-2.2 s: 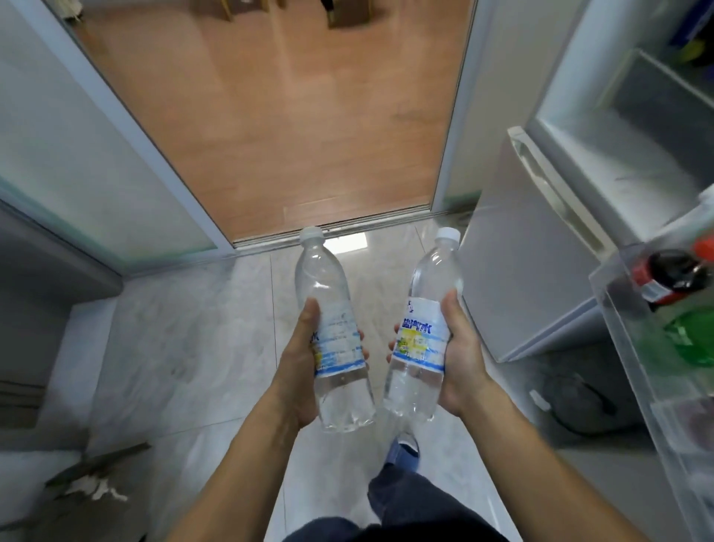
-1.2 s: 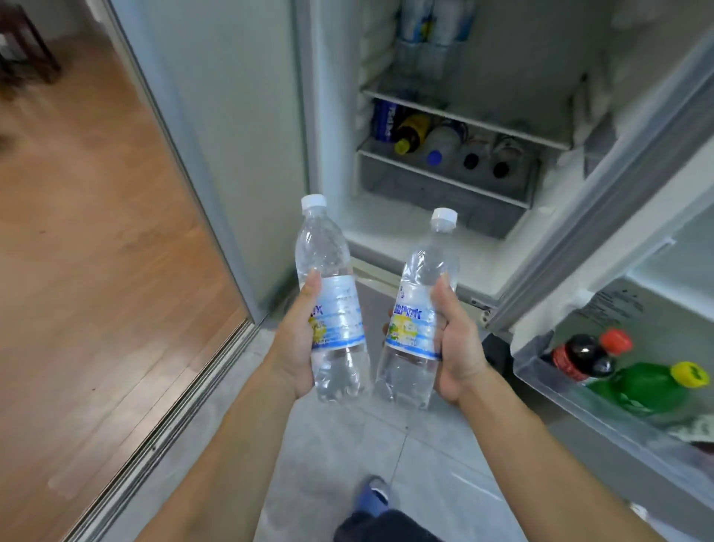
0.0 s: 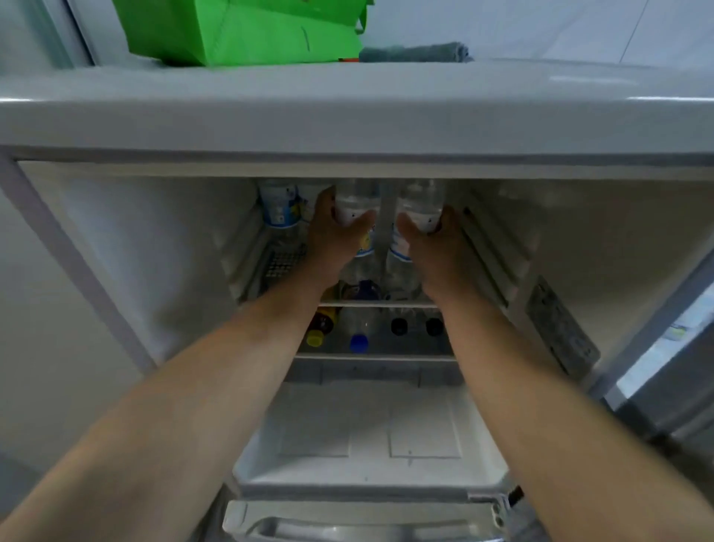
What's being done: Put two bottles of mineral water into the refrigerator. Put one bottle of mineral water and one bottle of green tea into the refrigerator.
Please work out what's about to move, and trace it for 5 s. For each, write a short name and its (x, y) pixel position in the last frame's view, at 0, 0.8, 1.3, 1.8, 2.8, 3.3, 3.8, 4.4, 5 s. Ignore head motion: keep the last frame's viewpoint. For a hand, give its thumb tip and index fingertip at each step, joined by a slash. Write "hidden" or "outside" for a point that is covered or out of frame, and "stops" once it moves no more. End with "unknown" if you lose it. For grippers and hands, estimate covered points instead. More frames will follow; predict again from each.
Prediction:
clear water bottle with white cap: (357, 224) (358, 208) (362, 202) (360, 191) (401, 244) hidden hidden hidden hidden
clear water bottle with white cap: (415, 224) (400, 211) (387, 204) (388, 190) (392, 194) (392, 194) hidden hidden hidden
left hand: (373, 209)/(341, 190) (365, 225)/(342, 213) (359, 213)/(343, 199) (368, 221)/(363, 214) (442, 440)/(439, 490) outside outside outside outside
right hand: (400, 216)/(415, 208) (381, 226)/(411, 216) (385, 221)/(405, 204) (386, 224)/(395, 208) (491, 504)/(486, 509) outside unknown

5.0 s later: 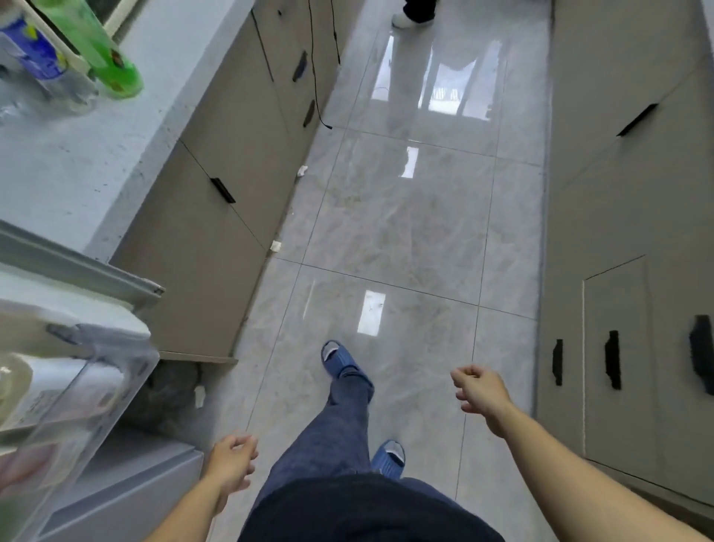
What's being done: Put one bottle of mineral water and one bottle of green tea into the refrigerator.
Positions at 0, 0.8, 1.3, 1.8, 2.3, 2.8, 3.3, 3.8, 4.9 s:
clear water bottle with blue label: hidden outside outside outside outside outside outside outside (334, 278)
green tea bottle: (95, 47) (95, 47) (95, 47) (95, 47) (91, 38) (95, 44) (88, 37) (101, 45) (253, 222)
left hand: (252, 440)/(253, 447) (258, 242)/(262, 242) (238, 224)/(247, 223) (99, 141)/(101, 141) outside outside outside outside (313, 297)/(303, 268)
right hand: (454, 376)/(454, 380) (421, 212)/(429, 215) (317, 137)/(320, 140) (90, 37)/(94, 15) (86, 55)/(76, 29) (95, 59)/(87, 46) (87, 59)/(75, 28) (94, 62)/(80, 36) (243, 219)/(251, 236)

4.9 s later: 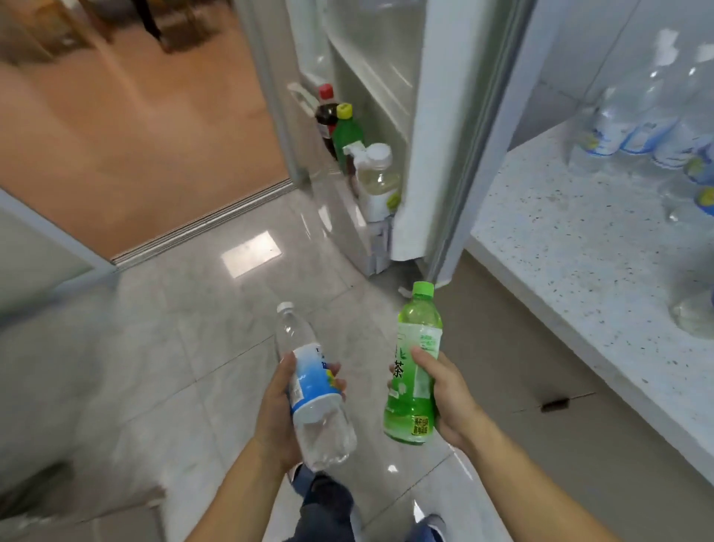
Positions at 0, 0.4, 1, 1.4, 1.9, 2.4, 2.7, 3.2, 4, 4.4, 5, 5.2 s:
clear water bottle with blue label: (314, 387) (142, 346) (116, 244) (146, 155) (183, 96) (238, 32) outside outside outside outside outside outside
green tea bottle: (414, 365) (219, 310) (174, 216) (193, 137) (214, 93) (258, 36) outside outside outside outside stops
left hand: (301, 351)/(337, 368) (130, 321)/(166, 323) (100, 221)/(139, 233) (138, 135)/(167, 155) (180, 74)/(203, 97) (235, 8)/(255, 38) outside outside outside outside outside outside
right hand: (407, 351)/(399, 354) (201, 293)/(218, 313) (167, 190)/(175, 225) (190, 117)/(190, 147) (212, 71)/(219, 104) (257, 13)/(264, 44) outside outside outside outside outside outside

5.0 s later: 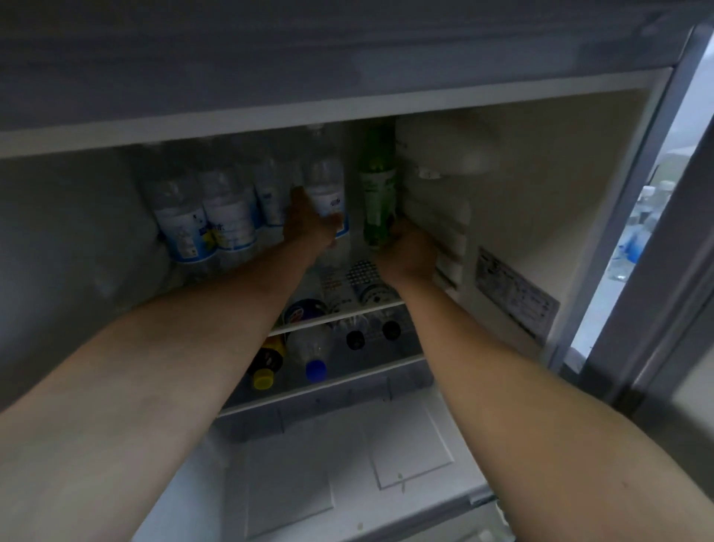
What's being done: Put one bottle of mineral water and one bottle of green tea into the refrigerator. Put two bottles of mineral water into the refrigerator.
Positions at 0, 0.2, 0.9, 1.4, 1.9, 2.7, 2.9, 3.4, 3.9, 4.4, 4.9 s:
clear water bottle with blue label: (325, 194) (336, 186) (340, 193) (343, 199) (343, 199) hidden hidden hidden hidden hidden hidden
left hand: (341, 214)/(305, 188) (349, 206)/(317, 187) (335, 214)/(318, 207) (345, 252)/(342, 235) (431, 422)/(418, 395) outside outside outside outside outside outside
right hand: (380, 236)/(390, 225) (392, 245)/(393, 234) (393, 243)/(387, 234) (419, 284)/(413, 271) (505, 511)/(506, 494) unknown

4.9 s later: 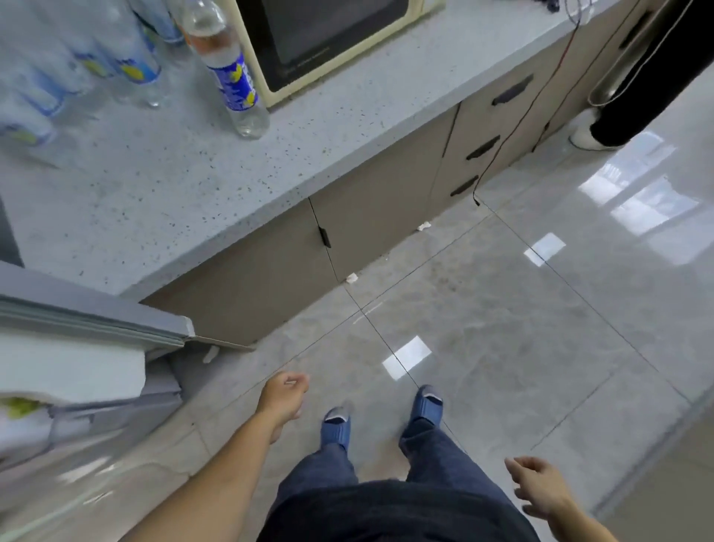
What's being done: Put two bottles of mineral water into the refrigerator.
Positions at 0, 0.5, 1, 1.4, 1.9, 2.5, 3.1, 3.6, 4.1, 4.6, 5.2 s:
clear water bottle with white cap: (25, 121) (25, 121) (25, 121) (25, 121) (25, 121) (12, 117) (92, 176) (177, 233) (288, 325) outside outside
clear water bottle with blue label: (128, 50) (128, 50) (128, 50) (128, 50) (128, 45) (137, 49) (175, 114) (233, 169) (283, 252) (282, 448) outside
left hand: (305, 380)/(306, 380) (284, 442)/(287, 447) (266, 366)/(267, 368) (182, 205)/(174, 199) (15, 84)/outside (23, 83)/outside (91, 131)/(51, 159) (102, 209)/(129, 206) (254, 297)/(274, 284) outside outside
right hand: (507, 467)/(513, 481) (447, 310)/(455, 316) (337, 231)/(337, 231) (215, 152)/(206, 141) (95, 49)/(138, 28) (100, 47)/(132, 30) (148, 114)/(158, 91) (209, 132)/(203, 156) (252, 216)/(268, 260) (243, 489)/(278, 500) outside

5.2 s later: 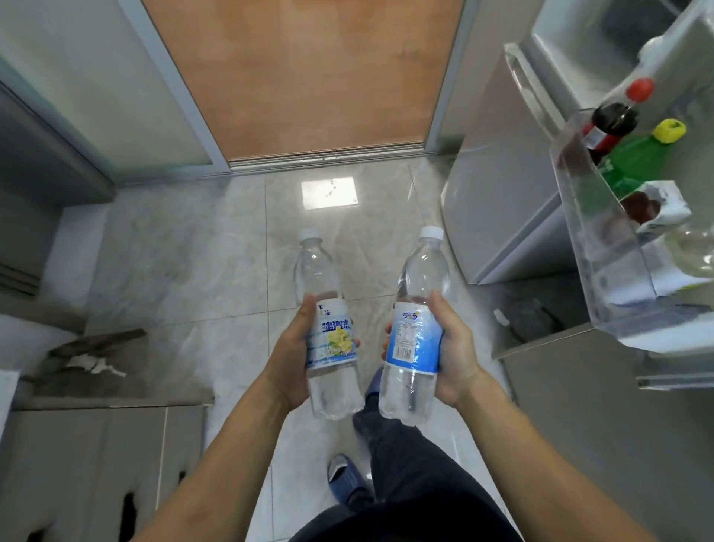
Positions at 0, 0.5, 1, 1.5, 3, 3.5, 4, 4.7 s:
clear water bottle with white cap: (327, 327) (347, 165) (365, 63) outside outside outside outside outside
clear water bottle with blue label: (415, 329) (420, 133) (415, 42) outside outside outside outside outside
left hand: (315, 297)/(344, 309) (350, 128)/(358, 158) (368, 29)/(380, 69) outside/(455, 5) outside outside outside outside
right hand: (426, 295)/(392, 325) (426, 138)/(396, 172) (432, 53)/(409, 90) outside/(466, 18) outside outside outside outside

